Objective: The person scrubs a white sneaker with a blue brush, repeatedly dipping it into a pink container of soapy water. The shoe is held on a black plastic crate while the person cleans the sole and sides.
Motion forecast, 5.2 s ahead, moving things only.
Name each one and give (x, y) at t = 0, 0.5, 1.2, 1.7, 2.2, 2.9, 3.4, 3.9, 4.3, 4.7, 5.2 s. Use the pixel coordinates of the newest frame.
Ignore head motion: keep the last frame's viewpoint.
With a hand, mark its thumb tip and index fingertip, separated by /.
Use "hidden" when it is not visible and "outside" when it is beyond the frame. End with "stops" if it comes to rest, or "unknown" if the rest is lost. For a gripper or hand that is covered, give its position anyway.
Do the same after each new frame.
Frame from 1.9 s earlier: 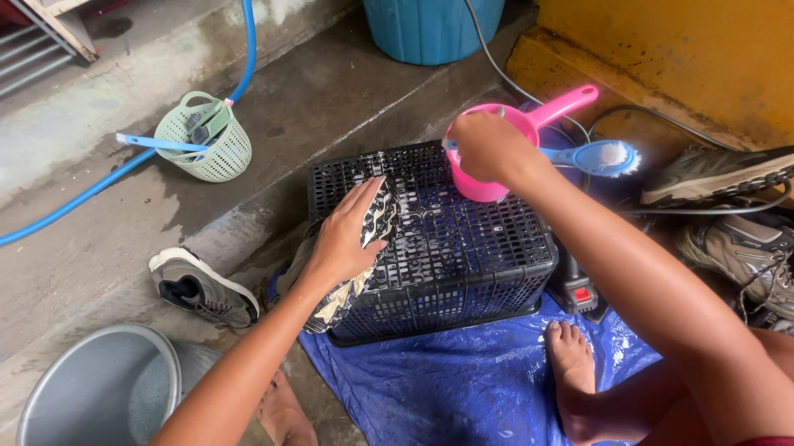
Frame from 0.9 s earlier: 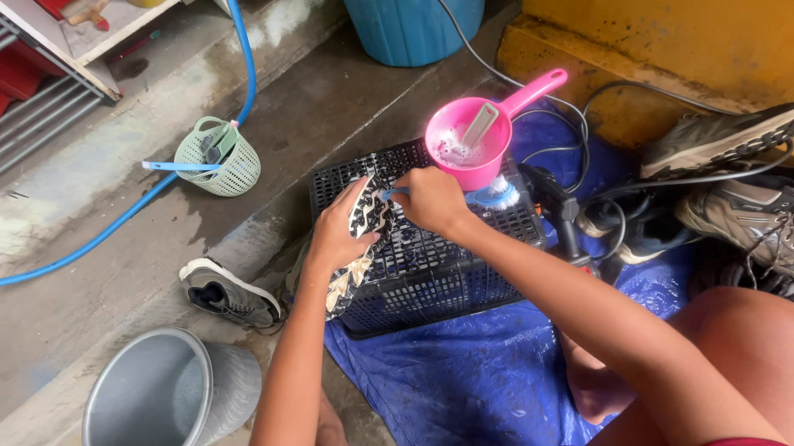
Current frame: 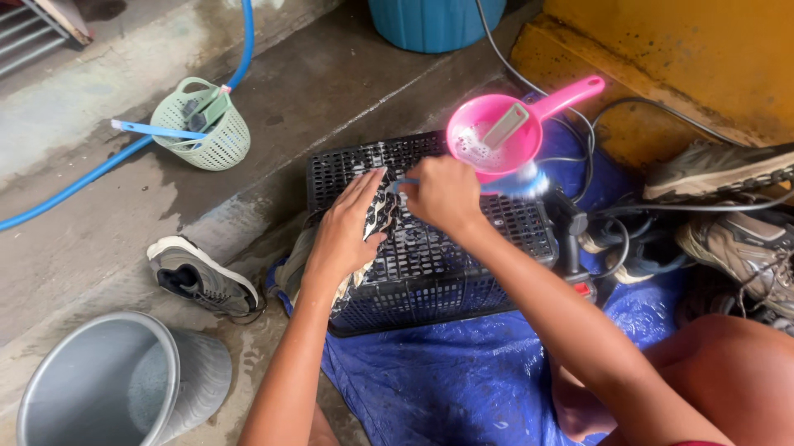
white sneaker with black tread: (344, 244) (344, 246) (341, 243) (344, 243) (348, 239) (352, 242) (346, 239) (349, 226) stops
blue scrub brush with white bristles: (471, 186) (477, 186) (475, 193) (471, 202) (479, 197) (470, 185) (473, 188) (478, 196) (476, 183) (476, 189) (479, 175)
right hand: (409, 191)/(411, 188) (410, 194)/(411, 184) (409, 194)/(409, 180) (407, 200)/(404, 185) (415, 186)/(412, 176) (401, 197)/(407, 201) (404, 200)/(410, 211) (416, 203)/(400, 194) (418, 205)/(399, 190) (424, 209)/(400, 190) (425, 205)/(412, 195)

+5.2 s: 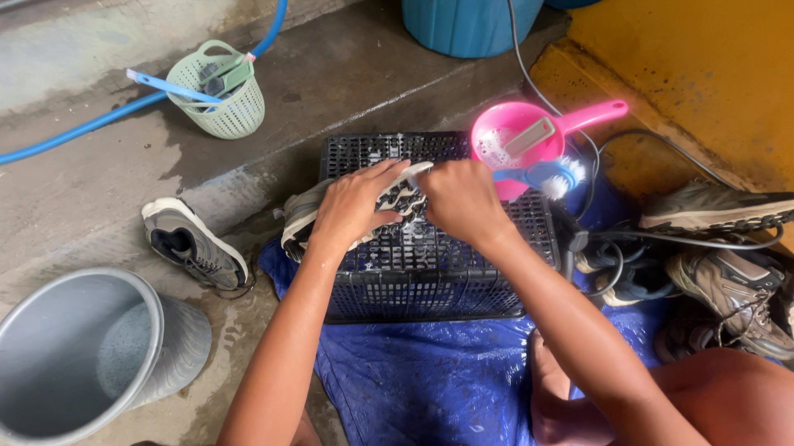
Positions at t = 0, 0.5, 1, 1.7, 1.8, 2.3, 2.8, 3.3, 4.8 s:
blue scrub brush with white bristles: (499, 177) (511, 167) (567, 146) (498, 188) (498, 180) (494, 163) (495, 169) (489, 170) (490, 179)
right hand: (441, 199)/(429, 188) (439, 185)/(441, 179) (496, 149)/(489, 145) (424, 191)/(421, 185) (425, 192)/(422, 186) (432, 185)/(429, 183) (431, 185)/(423, 181) (432, 183)/(420, 185) (424, 180)/(417, 183)

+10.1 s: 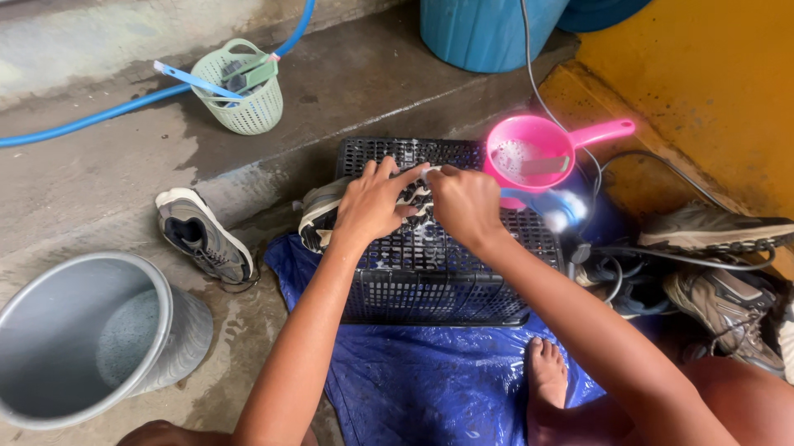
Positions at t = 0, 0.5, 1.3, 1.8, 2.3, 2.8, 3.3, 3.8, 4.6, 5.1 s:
blue scrub brush with white bristles: (505, 195) (567, 170) (508, 185) (507, 188) (521, 189) (512, 176) (516, 191) (519, 183) (522, 181) (516, 192)
right hand: (439, 184)/(434, 188) (495, 150)/(500, 147) (440, 189)/(437, 191) (446, 190)/(436, 189) (453, 186)/(452, 180) (449, 183)/(446, 181) (446, 194)/(444, 186) (450, 184)/(452, 177) (451, 179)/(451, 172) (446, 202)/(447, 196)

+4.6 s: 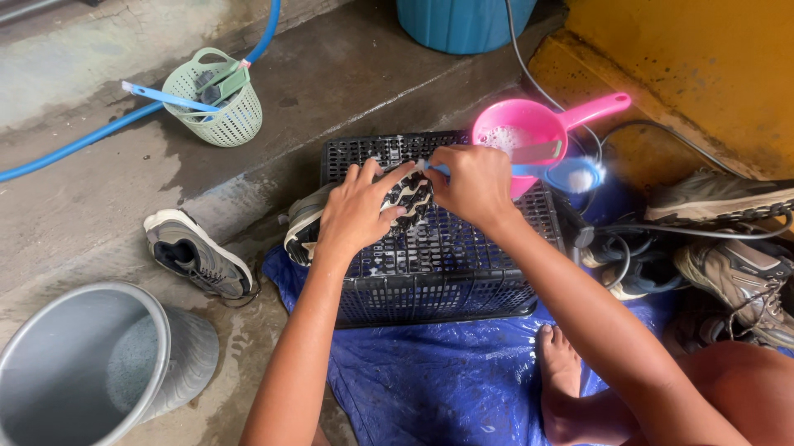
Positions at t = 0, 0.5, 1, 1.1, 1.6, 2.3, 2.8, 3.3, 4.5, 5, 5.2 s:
blue scrub brush with white bristles: (512, 171) (508, 182) (562, 148) (578, 147) (511, 166) (508, 164) (509, 165) (504, 173) stops
right hand: (437, 176)/(437, 169) (435, 199)/(436, 193) (497, 168)/(488, 164) (496, 140)/(490, 133) (442, 190)/(441, 181) (432, 179)/(436, 169) (430, 185)/(433, 176) (424, 183)/(425, 177) (424, 177)/(424, 172) (423, 184)/(426, 177) (425, 184)/(426, 176)

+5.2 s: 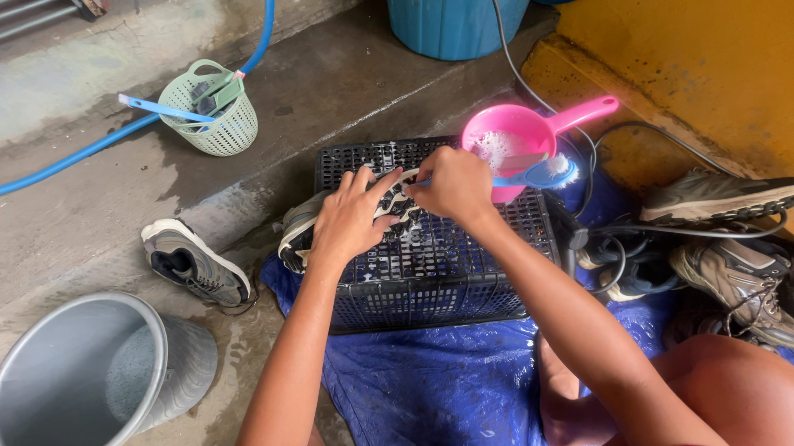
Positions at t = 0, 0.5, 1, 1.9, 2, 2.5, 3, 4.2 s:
white sneaker with black tread: (352, 219) (353, 217) (350, 218) (355, 215) (356, 216) (357, 218) (369, 221) (364, 223)
blue scrub brush with white bristles: (495, 180) (562, 151) (486, 178) (460, 231) (462, 231) (466, 221) (469, 207) (464, 195)
left hand: (396, 221)/(401, 174) (390, 220)/(385, 178) (372, 240)/(384, 177) (372, 237)/(381, 174) (370, 239)/(381, 174) (383, 245)/(376, 170) (400, 243)/(366, 165) (382, 245)/(374, 159)
right hand: (417, 190)/(418, 182) (488, 170)/(486, 167) (403, 198)/(403, 185) (392, 229)/(394, 222) (389, 224)/(393, 218) (396, 208)/(402, 205) (393, 210)/(395, 203) (397, 203)/(398, 194)

